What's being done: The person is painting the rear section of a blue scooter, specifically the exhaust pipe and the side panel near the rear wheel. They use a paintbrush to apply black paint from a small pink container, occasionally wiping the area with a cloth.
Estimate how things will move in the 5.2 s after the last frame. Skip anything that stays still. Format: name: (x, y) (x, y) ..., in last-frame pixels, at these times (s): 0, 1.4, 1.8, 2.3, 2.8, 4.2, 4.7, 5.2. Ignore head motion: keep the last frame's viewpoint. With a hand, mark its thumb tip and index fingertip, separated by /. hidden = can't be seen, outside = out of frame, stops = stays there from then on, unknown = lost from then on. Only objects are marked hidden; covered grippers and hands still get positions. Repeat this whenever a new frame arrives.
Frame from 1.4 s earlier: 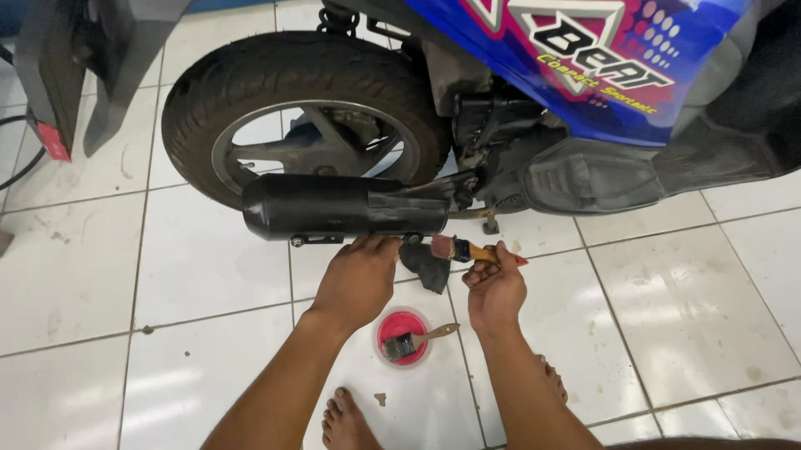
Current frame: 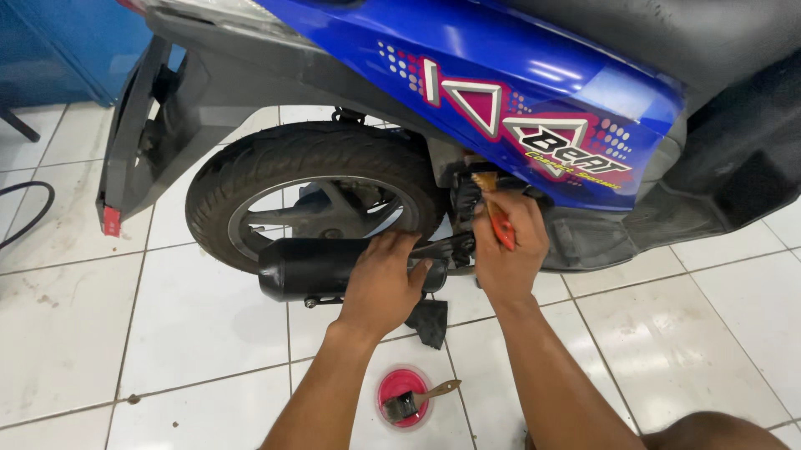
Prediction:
paintbrush with yellow and red handle: (488, 194) (457, 200) (453, 193) (453, 191) (444, 198) (452, 170) (459, 179) (448, 193)
left hand: (428, 261)/(420, 235) (422, 273)/(412, 238) (408, 271)/(398, 237) (406, 276)/(394, 243) (382, 281)/(388, 244) (385, 278)/(390, 244) (390, 263)/(382, 226) (374, 243)/(358, 204)
right hand: (484, 204)/(485, 194) (447, 219)/(438, 215) (442, 216)/(431, 205) (440, 216)/(429, 203) (421, 219)/(422, 208) (432, 178)/(437, 182) (461, 199)/(463, 180) (447, 207)/(444, 185)

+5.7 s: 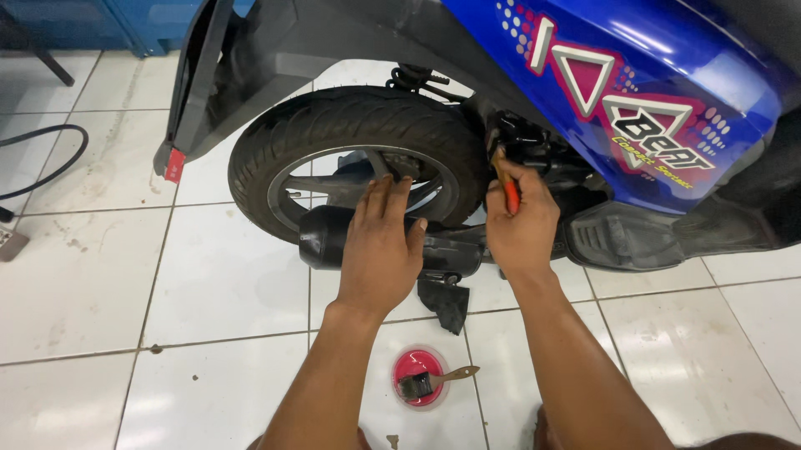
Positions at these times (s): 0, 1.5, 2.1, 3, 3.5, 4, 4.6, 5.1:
paintbrush with yellow and red handle: (502, 167) (545, 162) (545, 184) (533, 155) (518, 162) (510, 151) (485, 145) (491, 136)
left hand: (422, 222)/(408, 180) (435, 239)/(419, 198) (441, 244)/(426, 204) stops
right hand: (498, 181)/(502, 159) (547, 177)/(557, 165) (538, 205)/(533, 194) (520, 174)/(519, 160) (509, 181)/(503, 171) (507, 162)/(504, 145) (484, 163)/(470, 142) (483, 138)/(480, 120)

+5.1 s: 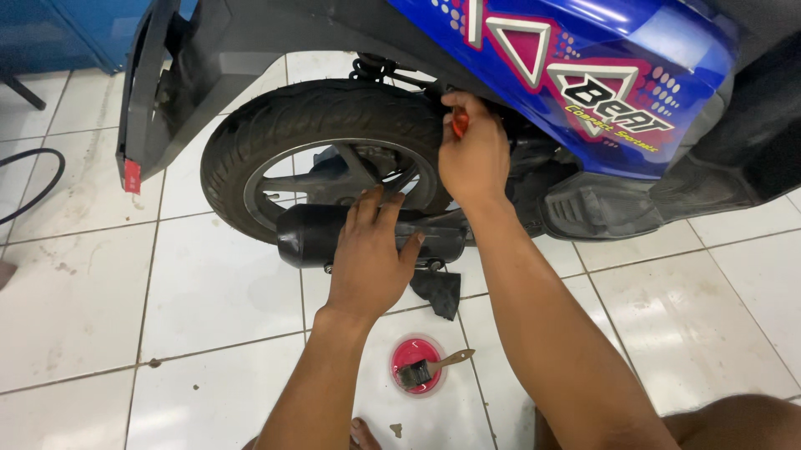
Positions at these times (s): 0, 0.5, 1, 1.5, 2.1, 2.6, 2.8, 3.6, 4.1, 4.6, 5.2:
paintbrush with yellow and red handle: (459, 119) (479, 163) (495, 172) (459, 191) (517, 169) (519, 161) (502, 156) (442, 146) (445, 138) (440, 138) (438, 143)
left hand: (419, 235)/(400, 197) (421, 235)/(402, 197) (419, 231)/(400, 195) (418, 233)/(399, 195) (421, 234)/(401, 195) (420, 234)/(402, 197) (425, 232)/(405, 196) (395, 214)/(396, 192) (402, 218)/(394, 193) stops
right hand: (451, 122)/(447, 104) (475, 203)/(465, 188) (483, 189)/(486, 186) (445, 192)/(453, 194) (504, 173)/(501, 177) (511, 161)/(512, 148) (487, 168)/(485, 154) (433, 157)/(430, 143) (436, 147)/(436, 133) (432, 143)/(434, 131) (430, 150)/(426, 139)

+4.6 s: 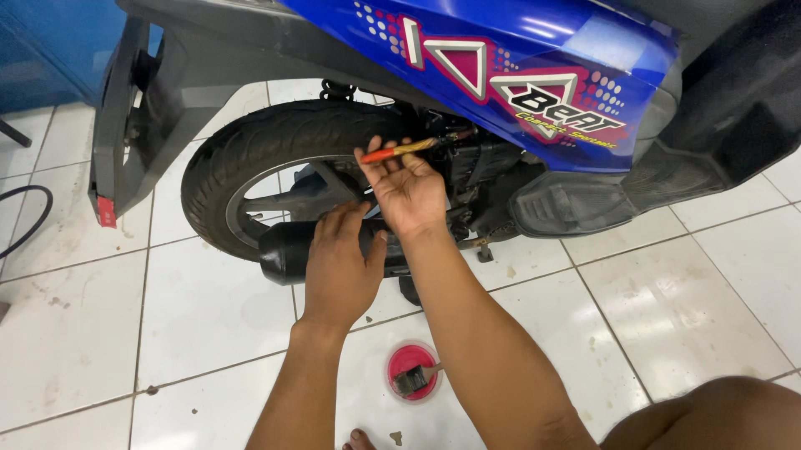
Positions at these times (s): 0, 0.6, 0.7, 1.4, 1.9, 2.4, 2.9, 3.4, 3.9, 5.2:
paintbrush with yellow and red handle: (413, 148) (410, 153) (409, 164) (505, 181) (505, 177) (513, 189) (490, 199) (447, 218) (453, 206) (491, 227)
left hand: (383, 231)/(369, 207) (383, 233)/(373, 207) (387, 235)/(375, 209) (396, 241)/(381, 212) (397, 242)/(382, 212) (402, 239)/(384, 204) (398, 242)/(381, 211) (394, 242)/(378, 210) (394, 242)/(377, 212) (410, 253)/(396, 223)
right hand: (406, 153)/(407, 141) (403, 160)/(399, 151) (408, 178)/(399, 165) (498, 214)/(511, 188) (507, 192)/(507, 182) (521, 207)/(525, 184) (490, 221)/(481, 209) (438, 249)/(435, 240) (452, 232)/(443, 223) (489, 230)/(485, 221)

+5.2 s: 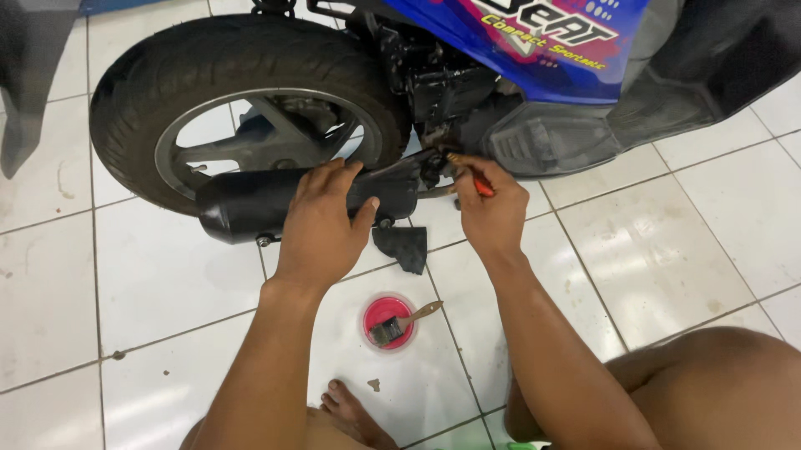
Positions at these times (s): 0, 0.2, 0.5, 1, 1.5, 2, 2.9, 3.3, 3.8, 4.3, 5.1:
paintbrush with yellow and red handle: (463, 169) (454, 163) (466, 157) (460, 178) (469, 194) (473, 192) (467, 208) (463, 206) (471, 168) (462, 148) (457, 153)
left hand: (372, 201)/(356, 168) (373, 203)/(358, 170) (375, 202)/(359, 171) (375, 205)/(361, 174) (375, 205)/(361, 173) (392, 215)/(380, 181) (393, 215)/(381, 180) (397, 214)/(385, 180) (401, 213)/(389, 180) (395, 212)/(382, 178) (395, 214)/(381, 180)
right hand: (461, 172)/(457, 162) (450, 161)/(448, 154) (468, 150)/(461, 154) (457, 175)/(450, 176) (463, 210)/(460, 202) (467, 207)/(461, 196) (465, 215)/(460, 206) (461, 219)/(457, 210) (448, 187)/(449, 173) (436, 171)/(433, 163) (438, 171)/(434, 164)

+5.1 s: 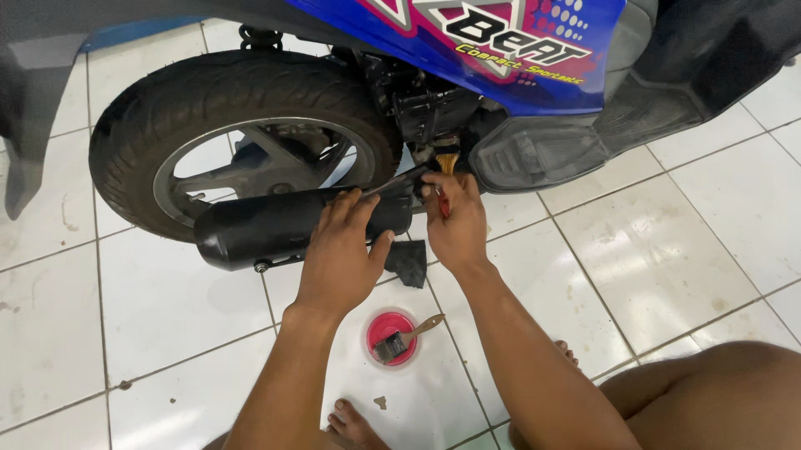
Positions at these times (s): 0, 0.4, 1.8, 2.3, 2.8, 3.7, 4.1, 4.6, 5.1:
paintbrush with yellow and red handle: (447, 169) (459, 166) (447, 171) (432, 185) (451, 170) (444, 161) (444, 155) (438, 158) (446, 147)
right hand: (430, 188)/(425, 181) (441, 186)/(439, 175) (438, 189)/(427, 181) (433, 208)/(434, 194) (449, 192)/(448, 177) (444, 158)/(446, 157) (445, 149)/(449, 152) (440, 153)/(446, 154) (447, 143)/(459, 149)

